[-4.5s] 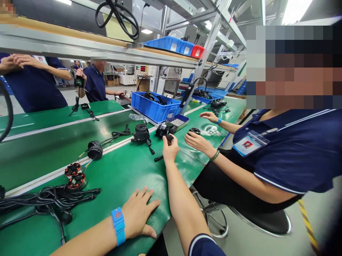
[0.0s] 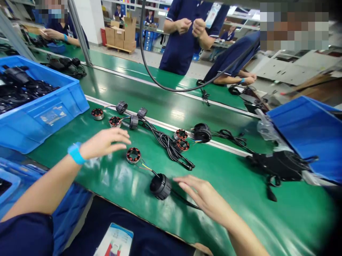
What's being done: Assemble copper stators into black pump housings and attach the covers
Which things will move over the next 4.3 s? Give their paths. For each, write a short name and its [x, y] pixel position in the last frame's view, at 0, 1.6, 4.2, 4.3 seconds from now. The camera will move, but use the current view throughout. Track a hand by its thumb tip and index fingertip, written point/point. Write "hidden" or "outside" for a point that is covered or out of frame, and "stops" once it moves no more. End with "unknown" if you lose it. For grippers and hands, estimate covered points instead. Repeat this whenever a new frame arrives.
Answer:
copper stator: [134, 155] [144, 155] [142, 157] [144, 158]
black pump housing: hidden [48, 58] [142, 155] [143, 156]
left hand: [124, 146]/[127, 143] [11, 38]/[20, 44] unknown
right hand: [178, 183]/[169, 181] [147, 162]/[153, 143] [134, 167]/[144, 151] [136, 173]/[145, 155]

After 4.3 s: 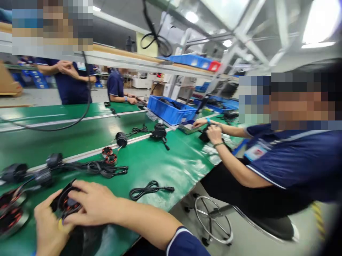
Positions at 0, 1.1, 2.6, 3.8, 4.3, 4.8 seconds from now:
copper stator: [71, 204] [85, 208] hidden hidden hidden hidden
black ribbed cover with cable: [85, 235] [96, 173] [71, 212] [165, 170] [181, 130] [177, 131]
black pump housing: [66, 203] [85, 211] [73, 226] [162, 176] [179, 132] [176, 133]
right hand: [63, 229]/[71, 200] [81, 189]/[85, 162] [78, 230]/[58, 202] [177, 172]/[181, 151] [186, 127]/[194, 130] [180, 128]/[187, 131]

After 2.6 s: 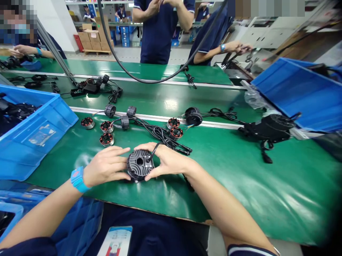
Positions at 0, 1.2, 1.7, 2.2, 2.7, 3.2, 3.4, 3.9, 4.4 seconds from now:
black ribbed cover with cable: [141, 164] [295, 203] outside [332, 140] [329, 138] stops
black pump housing: [139, 173] [282, 206] outside [321, 143] stops
copper stator: [107, 140] [107, 140] [107, 140] [107, 140] [107, 140] [107, 140] [107, 137] [121, 144] [128, 152]
black ribbed cover with cable: [125, 123] [125, 123] [125, 123] [125, 123] [125, 123] [125, 123] [125, 123] [152, 163] [164, 165]
left hand: [129, 174]/[129, 166] [198, 207]/[202, 188] [194, 208]/[206, 193] unknown
right hand: [147, 183]/[135, 151] outside outside outside outside [167, 144]/[169, 133] [157, 137]/[154, 133] [209, 168]/[210, 175] [187, 166]/[186, 169]

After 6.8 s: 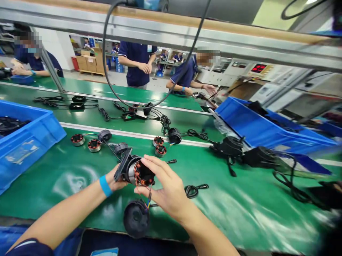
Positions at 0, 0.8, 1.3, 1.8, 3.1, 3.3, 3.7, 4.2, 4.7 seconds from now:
copper stator: [142, 173] [144, 184] [180, 178] [184, 187] [190, 185] [190, 185] [198, 179] [178, 176] [128, 180]
black ribbed cover with cable: [136, 218] [132, 228] [155, 236] [151, 246] [159, 195] [160, 190] [160, 190] [147, 202] [131, 217]
black pump housing: hidden [134, 182] [175, 180] [177, 188] [181, 186] [182, 186] [189, 181] [171, 178] [124, 180]
copper stator: [133, 111] [133, 111] [133, 111] [133, 111] [164, 105] [152, 118] [154, 142] stops
black ribbed cover with cable: [148, 109] [148, 109] [148, 109] [148, 109] [178, 112] [173, 124] [166, 135] stops
right hand: [137, 191]/[144, 161] [134, 208]/[144, 171] [171, 187]/[180, 170] [173, 195]/[178, 181] unknown

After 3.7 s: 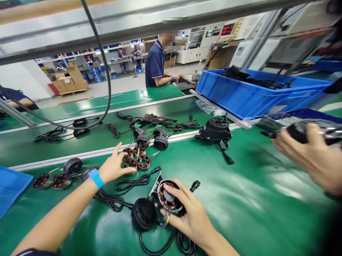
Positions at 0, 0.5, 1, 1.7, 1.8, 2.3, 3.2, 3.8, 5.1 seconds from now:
copper stator: [169, 196] [141, 200] [78, 227] [48, 242] [60, 242] [71, 241] hidden hidden hidden
black ribbed cover with cable: [144, 213] [128, 237] outside [109, 219] [112, 219] [105, 192] [89, 215] [86, 232] [109, 235]
black pump housing: [167, 196] [144, 198] [88, 219] [64, 232] [75, 232] [87, 234] [85, 241] [90, 245] [102, 244]
left hand: [136, 171]/[127, 155] [144, 226]/[136, 197] [78, 255]/[64, 236] [60, 251]/[48, 248] [68, 255]/[62, 252] outside/[67, 247] outside/[67, 244] outside/[75, 209] unknown
right hand: [166, 208]/[166, 188] [140, 217]/[146, 179] [79, 248]/[81, 204] outside/[96, 223] outside/[107, 200] [86, 217]/[85, 186] [68, 248]/[73, 207] outside/[70, 213] outside/[117, 221]

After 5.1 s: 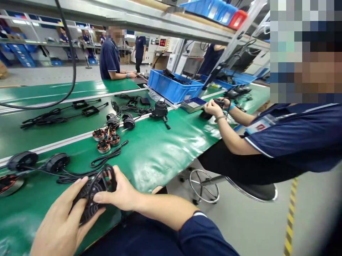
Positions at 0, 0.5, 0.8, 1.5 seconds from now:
black ribbed cover with cable: [96, 192] [179, 129] [185, 117] [188, 115]
black pump housing: [91, 203] [176, 135] [182, 122] [185, 119]
right hand: [93, 205]/[102, 177] [187, 127]/[191, 130] [190, 112]/[198, 118] [194, 111]/[200, 114]

